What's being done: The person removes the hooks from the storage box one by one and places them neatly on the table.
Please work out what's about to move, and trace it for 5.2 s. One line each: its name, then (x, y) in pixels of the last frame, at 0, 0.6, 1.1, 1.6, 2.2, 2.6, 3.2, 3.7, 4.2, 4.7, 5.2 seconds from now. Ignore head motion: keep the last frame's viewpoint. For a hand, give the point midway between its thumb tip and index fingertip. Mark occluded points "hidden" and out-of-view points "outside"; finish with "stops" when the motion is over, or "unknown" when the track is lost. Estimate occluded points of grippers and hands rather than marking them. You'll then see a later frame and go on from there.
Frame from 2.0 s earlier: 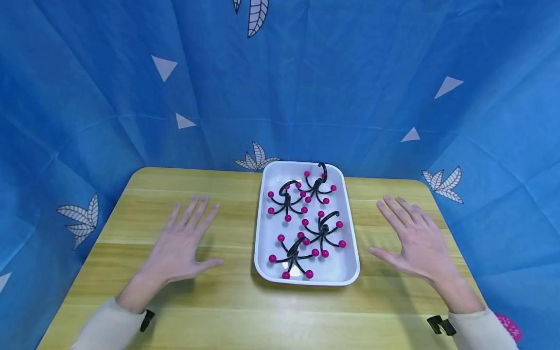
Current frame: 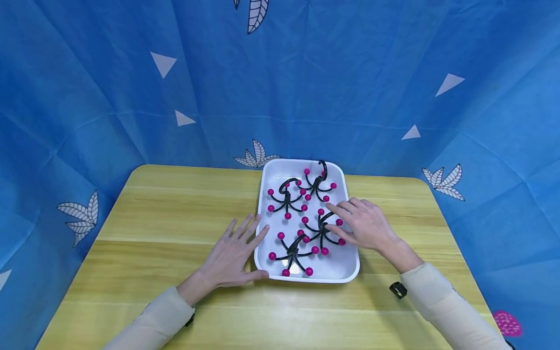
black hook with pink ball tips: (323, 230) (323, 231) (322, 230) (325, 226) (337, 211) (351, 204) (365, 200) (372, 198) stops
right hand: (326, 215) (332, 217) (331, 217) (336, 213) (352, 200) (365, 189) (380, 181) stops

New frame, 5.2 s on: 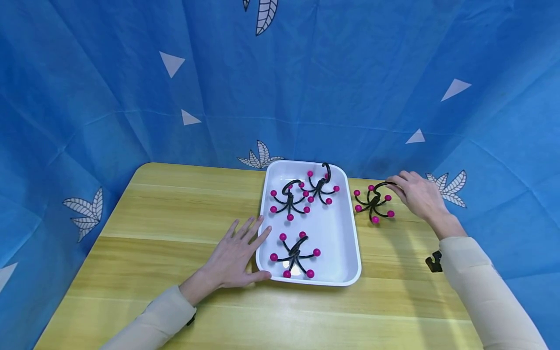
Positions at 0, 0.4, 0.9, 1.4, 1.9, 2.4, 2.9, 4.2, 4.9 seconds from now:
right hand: (388, 185) (386, 183) (371, 178) (350, 174) (334, 174) (327, 173) (326, 173) (331, 172) (336, 172)

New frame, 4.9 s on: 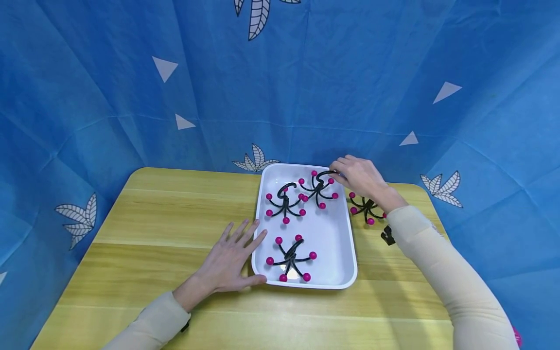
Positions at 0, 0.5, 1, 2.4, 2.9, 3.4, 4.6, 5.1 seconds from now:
black hook with pink ball tips: (318, 189) (323, 184) (331, 184) (374, 216) (391, 221) (404, 220) (411, 209) (411, 209)
right hand: (331, 175) (337, 173) (347, 174) (402, 209) (417, 212) (423, 207) (431, 191) (429, 191)

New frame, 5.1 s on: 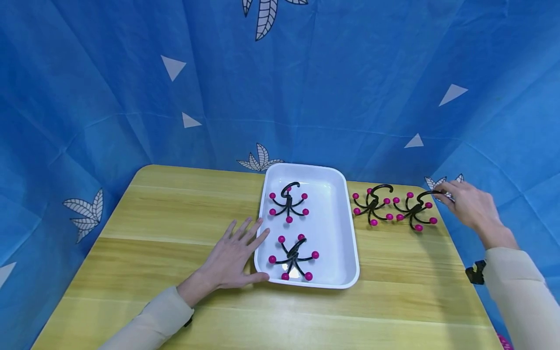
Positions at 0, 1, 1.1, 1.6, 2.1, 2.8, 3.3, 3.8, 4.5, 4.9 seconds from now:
right hand: (432, 194) (422, 190) (419, 189) (396, 190) (358, 189) (319, 190) (303, 185) (291, 188) stops

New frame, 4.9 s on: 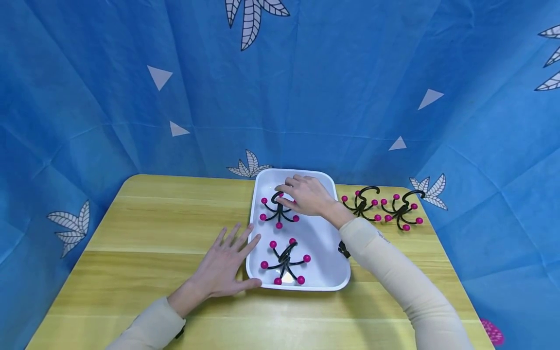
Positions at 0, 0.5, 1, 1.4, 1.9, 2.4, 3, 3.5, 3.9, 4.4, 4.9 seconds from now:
black hook with pink ball tips: (280, 209) (280, 210) (281, 210) (284, 208) (291, 206) (303, 208) (327, 212) (345, 218) (361, 224) (372, 235) (369, 243)
right hand: (279, 196) (281, 196) (284, 197) (288, 195) (298, 194) (312, 195) (339, 200) (359, 206) (376, 213) (387, 223) (383, 234)

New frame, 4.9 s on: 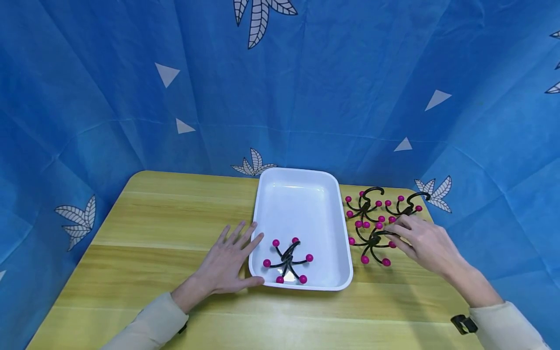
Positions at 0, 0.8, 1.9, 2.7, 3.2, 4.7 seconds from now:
right hand: (387, 235) (384, 240) (366, 232) (324, 244) (303, 244) (287, 252)

